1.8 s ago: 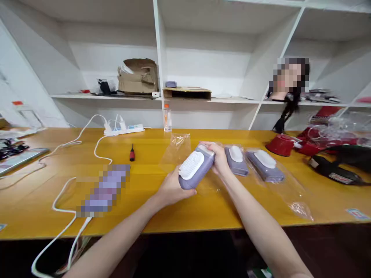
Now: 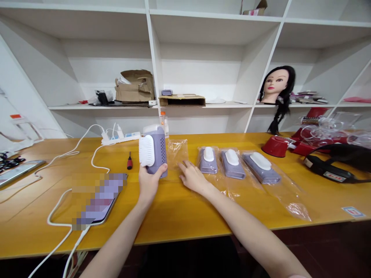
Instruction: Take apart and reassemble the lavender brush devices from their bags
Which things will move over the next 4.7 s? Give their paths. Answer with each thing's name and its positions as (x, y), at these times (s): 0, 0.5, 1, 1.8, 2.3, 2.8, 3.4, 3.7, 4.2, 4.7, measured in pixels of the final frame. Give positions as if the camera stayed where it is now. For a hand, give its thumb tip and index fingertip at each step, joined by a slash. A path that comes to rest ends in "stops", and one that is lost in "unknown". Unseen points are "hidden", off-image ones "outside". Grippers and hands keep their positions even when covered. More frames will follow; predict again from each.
lavender brush device: (154, 151) (161, 193) (159, 184) (170, 174) (174, 168) (182, 171) (175, 165) (173, 163) (165, 156) (163, 155)
clear plastic bag: (177, 156) (179, 155) (184, 157) (192, 154) (186, 145) (185, 156) (174, 158) (172, 159) (163, 152) (160, 152)
left hand: (164, 163)/(153, 154) (159, 212)/(151, 191) (158, 199)/(147, 182) (172, 188)/(158, 165) (173, 183)/(160, 170) (180, 195)/(169, 160) (174, 178)/(173, 162) (172, 175)/(170, 168) (165, 166)/(163, 158) (179, 170)/(179, 153)
right hand: (182, 175)/(177, 164) (183, 167)/(184, 171) (183, 170)/(181, 173) (180, 170)/(177, 172) (195, 151)/(188, 150) (186, 162)/(182, 162) (177, 170)/(172, 177) (173, 172)/(172, 183) (174, 177)/(178, 164) (178, 172)/(176, 175)

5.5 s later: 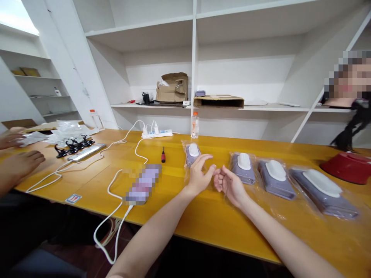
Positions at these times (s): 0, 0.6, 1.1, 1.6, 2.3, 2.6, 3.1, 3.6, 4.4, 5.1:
lavender brush device: (243, 168) (243, 168) (243, 168) (243, 168) (243, 168) (243, 168) (243, 168) (243, 169) (236, 164) (230, 168)
clear plastic bag: (245, 178) (245, 178) (245, 178) (245, 178) (245, 178) (245, 178) (245, 178) (244, 185) (239, 180) (237, 184)
left hand: (213, 165)/(215, 158) (213, 174)/(218, 179) (213, 175)/(218, 180) (214, 176)/(219, 182) (214, 175)/(220, 180) (214, 175)/(220, 180) (216, 169)/(220, 172) (208, 173)/(202, 161) (197, 163)/(196, 151) (221, 165)/(223, 169)
right hand: (222, 166)/(215, 174) (214, 173)/(213, 185) (214, 172)/(213, 186) (214, 173)/(213, 187) (214, 173)/(213, 187) (215, 173)/(213, 187) (219, 169)/(222, 177) (240, 172)/(246, 162) (233, 173)/(237, 158) (244, 165)/(239, 158)

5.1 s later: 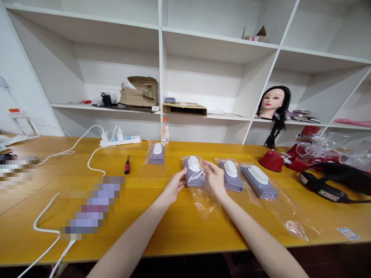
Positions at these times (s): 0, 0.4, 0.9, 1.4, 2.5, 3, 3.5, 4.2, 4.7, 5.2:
lavender brush device: (157, 154) (157, 154) (157, 154) (157, 154) hidden hidden hidden (197, 158) stops
clear plastic bag: (155, 152) (155, 152) (155, 152) (155, 152) hidden hidden hidden (196, 157) stops
lavender brush device: (194, 171) (186, 171) (182, 169) (192, 170) (203, 159) (203, 159) (199, 162) (174, 173) (167, 171) (156, 164)
clear plastic bag: (199, 185) (193, 189) (187, 188) (193, 192) (204, 180) (205, 180) (201, 183) (181, 195) (172, 186) (164, 173)
left hand: (186, 168)/(189, 172) (182, 167)/(187, 166) (177, 165)/(183, 165) (181, 162)/(182, 163) unknown
right hand: (206, 166)/(202, 161) (198, 172)/(192, 166) (199, 169)/(196, 161) (196, 172)/(196, 168) (209, 162)/(208, 158) (209, 162)/(209, 159) (205, 165)/(204, 161) (193, 164)/(189, 161) (190, 180)/(183, 170) (180, 189)/(175, 190)

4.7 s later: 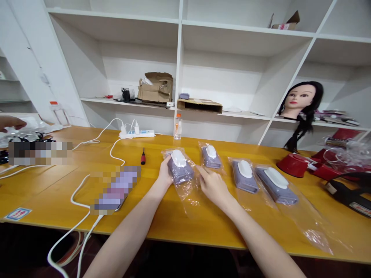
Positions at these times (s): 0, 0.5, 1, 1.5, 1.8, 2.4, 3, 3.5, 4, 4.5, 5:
lavender brush device: (180, 166) (171, 158) (182, 162) (189, 165) (192, 167) (220, 155) (204, 158) (190, 164) (187, 167) (190, 171) (191, 172)
clear plastic bag: (184, 181) (179, 167) (183, 163) (177, 155) (172, 155) (173, 158) (174, 157) (175, 152) (175, 147) stops
clear plastic end cap: hidden hidden hidden hidden hidden (197, 147) (184, 151) (176, 143) (177, 146) (178, 151) (177, 154)
left hand: (172, 155)/(177, 154) (160, 152)/(165, 148) (165, 149)/(170, 144) (161, 149)/(167, 153) (175, 159)/(176, 160) (162, 149)/(162, 149) (189, 169)/(190, 162) (177, 153)/(178, 148) (169, 149)/(176, 147) (178, 148)/(178, 153) (176, 148)/(176, 152)
right hand: (203, 177)/(196, 166) (194, 184)/(189, 185) (195, 171)/(193, 172) (201, 169)/(204, 172) (202, 169)/(206, 172) (240, 154)/(238, 156) (221, 159)/(220, 159) (194, 176)/(195, 176) (191, 184)/(195, 185) (199, 188)/(205, 186) (203, 189)/(207, 187)

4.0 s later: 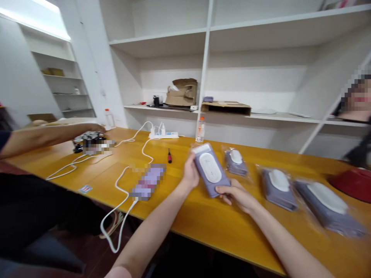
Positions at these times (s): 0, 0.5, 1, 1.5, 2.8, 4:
lavender brush device: (211, 171) (214, 174) (215, 177) (244, 159) (224, 174) (221, 178)
clear plastic end cap: (201, 149) (203, 154) (201, 157) (204, 165) hidden hidden
white roller attachment: hidden hidden hidden (238, 138) (213, 154) (210, 155)
left hand: (194, 151)/(200, 150) (202, 151)/(201, 156) (200, 151)/(200, 155) (208, 164)/(205, 160) (202, 169)/(204, 160) (204, 159)/(208, 157)
right hand: (215, 188)/(219, 191) (223, 193)/(229, 193) (228, 196)/(232, 194) (248, 175)/(249, 178) (234, 191)/(235, 191) (229, 198)/(228, 192)

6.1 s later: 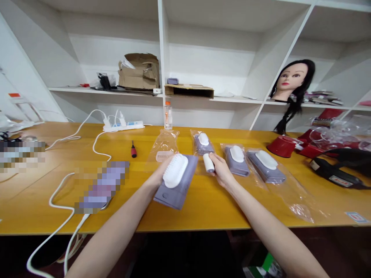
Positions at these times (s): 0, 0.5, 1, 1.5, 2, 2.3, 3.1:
lavender brush device: (176, 179) (172, 166) (176, 172) (179, 179) (177, 165) (178, 165) (180, 161)
white roller attachment: (208, 162) (192, 174) hidden hidden hidden hidden hidden
left hand: (184, 154)/(182, 163) (167, 144)/(171, 149) unknown
right hand: (208, 151)/(207, 159) (187, 167)/(186, 167) (191, 166)/(186, 166) (198, 159)/(194, 161) (184, 182)/(182, 175) (182, 186)/(182, 179) (182, 181)/(183, 174)

